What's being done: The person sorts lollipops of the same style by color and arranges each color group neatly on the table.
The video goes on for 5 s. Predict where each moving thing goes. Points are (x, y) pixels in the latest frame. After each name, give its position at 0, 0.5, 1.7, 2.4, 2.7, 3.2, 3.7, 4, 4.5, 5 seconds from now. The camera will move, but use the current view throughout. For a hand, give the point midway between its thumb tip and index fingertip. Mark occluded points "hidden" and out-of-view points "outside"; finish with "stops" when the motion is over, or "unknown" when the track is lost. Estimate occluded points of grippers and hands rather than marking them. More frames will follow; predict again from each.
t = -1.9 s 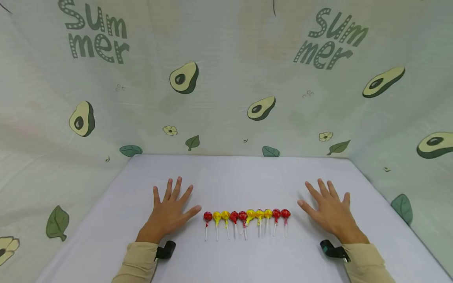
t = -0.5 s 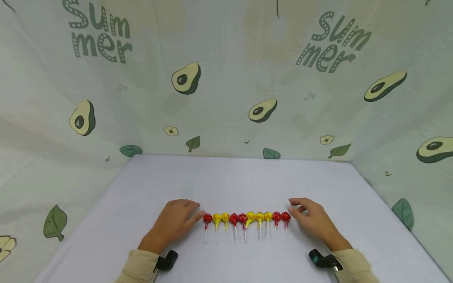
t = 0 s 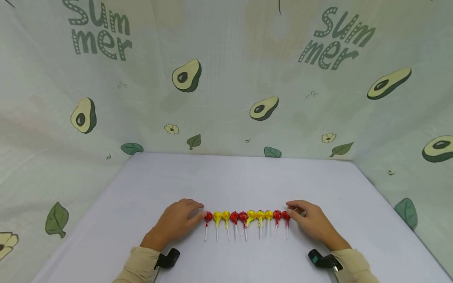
red lollipop: (287, 217) (287, 217) (286, 217) (286, 217) (286, 217) (287, 216) (290, 213) (291, 206) (283, 189) (272, 181)
right hand: (289, 209) (289, 214) (288, 218) (289, 218) (289, 217) (290, 217) (292, 214) (294, 207) (285, 188) (274, 179)

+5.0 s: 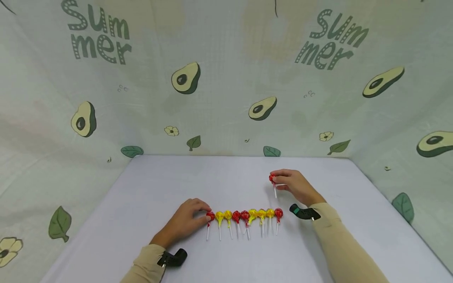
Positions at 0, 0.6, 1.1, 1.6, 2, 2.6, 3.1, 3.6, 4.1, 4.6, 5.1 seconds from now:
red lollipop: (273, 180) (258, 172) (252, 172) (249, 172) stops
right hand: (274, 178) (259, 171) (253, 171) (251, 170) (251, 170) (249, 169) (249, 170) (250, 170) (250, 169) (260, 168) (273, 182)

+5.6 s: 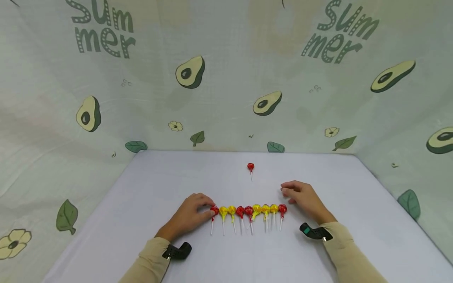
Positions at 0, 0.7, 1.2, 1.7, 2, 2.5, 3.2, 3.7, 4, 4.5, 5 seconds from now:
red lollipop: (214, 211) (214, 211) (214, 211) (214, 211) (214, 212) (213, 212) (211, 206) (210, 201) (207, 196) (208, 188) (214, 182)
left hand: (215, 213) (215, 213) (215, 213) (215, 212) (215, 213) (214, 212) (212, 207) (211, 202) (207, 196) (207, 186) (215, 180)
right hand: (285, 190) (287, 204) (288, 206) (286, 207) stops

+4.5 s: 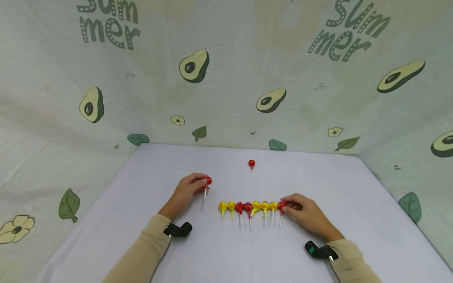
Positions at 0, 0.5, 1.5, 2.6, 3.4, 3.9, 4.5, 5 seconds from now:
red lollipop: (208, 182) (215, 177) (231, 166) (241, 165) (241, 165) (244, 163) stops
left hand: (208, 181) (216, 175) (232, 165) (243, 165) (244, 164) (246, 163) stops

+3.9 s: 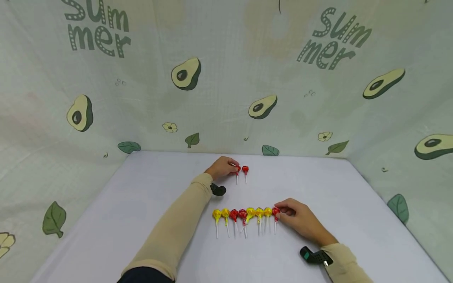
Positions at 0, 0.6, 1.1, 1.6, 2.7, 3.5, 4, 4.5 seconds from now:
left hand: (240, 169) (241, 169) (242, 169) (242, 170) (242, 171) (236, 169) (232, 182) (221, 198)

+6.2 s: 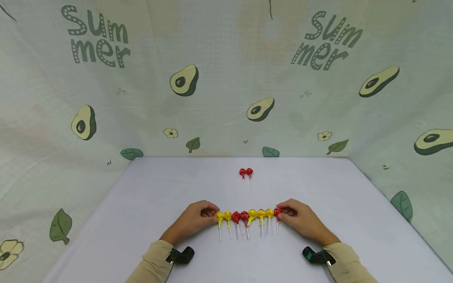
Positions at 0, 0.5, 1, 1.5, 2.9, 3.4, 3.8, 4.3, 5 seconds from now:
red lollipop: (277, 213) (277, 213) (277, 213) (278, 213) (283, 207) (284, 205) (285, 202) (280, 193) (267, 181)
right hand: (280, 214) (279, 214) (279, 214) (279, 213) (285, 208) (287, 208) (287, 203) (283, 192) (268, 180)

